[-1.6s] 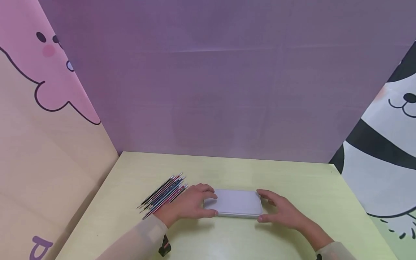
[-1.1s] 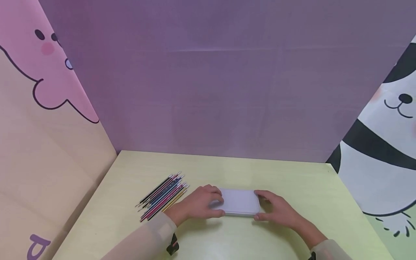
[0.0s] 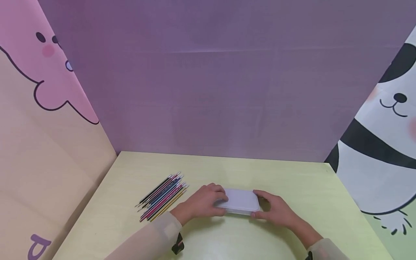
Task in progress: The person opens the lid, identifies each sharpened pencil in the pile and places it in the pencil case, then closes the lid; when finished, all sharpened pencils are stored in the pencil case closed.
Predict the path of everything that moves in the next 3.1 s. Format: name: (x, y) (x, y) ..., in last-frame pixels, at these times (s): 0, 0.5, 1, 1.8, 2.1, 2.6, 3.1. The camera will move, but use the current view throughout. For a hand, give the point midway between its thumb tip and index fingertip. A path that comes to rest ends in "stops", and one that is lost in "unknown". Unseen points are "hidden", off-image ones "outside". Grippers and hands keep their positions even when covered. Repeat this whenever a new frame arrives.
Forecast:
left hand: (234, 203) (238, 201) (237, 201) (231, 197) (220, 189) (217, 175) (215, 168)

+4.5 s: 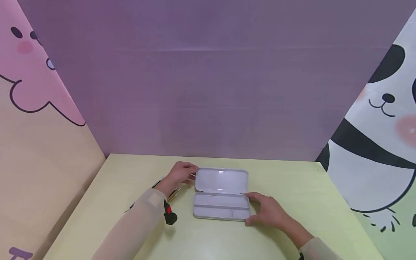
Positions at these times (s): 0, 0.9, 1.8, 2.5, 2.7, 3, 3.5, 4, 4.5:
black and pale pink pencil: hidden (146, 194) (146, 194) (146, 194) (146, 194) (146, 193) (146, 191) (154, 188) (189, 188)
left hand: (206, 168) (163, 180) (161, 187) (159, 186) (160, 187) (159, 187) (159, 186) (168, 182) (201, 186)

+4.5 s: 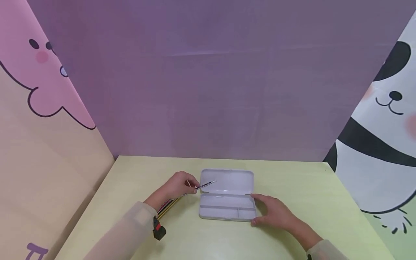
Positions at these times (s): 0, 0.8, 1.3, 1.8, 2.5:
black and pale pink pencil: (194, 188) (231, 199) (228, 205) stops
left hand: (206, 187) (239, 198) (237, 202) stops

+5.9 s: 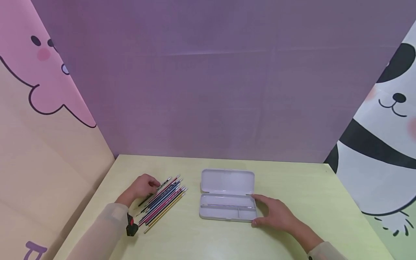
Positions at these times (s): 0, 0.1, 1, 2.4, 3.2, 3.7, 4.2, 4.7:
dark navy patterned pencil: (154, 192) (154, 192) (190, 182) (229, 203) stops
left hand: (169, 186) (168, 185) (202, 180) (238, 200) (238, 201) (238, 199) (221, 191) (188, 181)

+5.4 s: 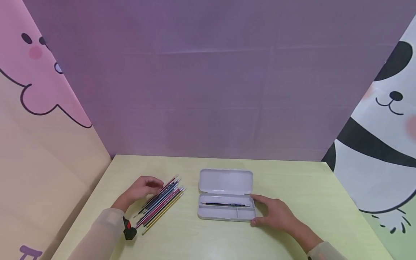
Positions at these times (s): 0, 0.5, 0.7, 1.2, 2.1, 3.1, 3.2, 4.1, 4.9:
red striped pencil: (156, 195) (156, 195) (156, 195) (156, 195) (154, 191) (215, 190) (220, 191) (228, 200) (225, 203)
left hand: (172, 185) (171, 187) (171, 187) (169, 186) (166, 186) (223, 188) (229, 189) (234, 198) (231, 200)

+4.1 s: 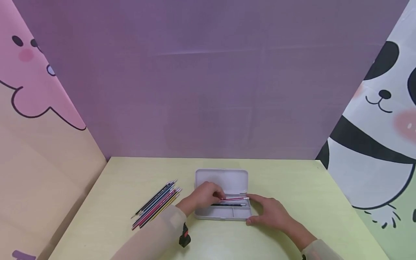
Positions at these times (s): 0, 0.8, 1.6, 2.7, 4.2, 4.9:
left hand: (230, 198) (227, 199) (221, 198) (169, 186) (166, 190) (164, 187)

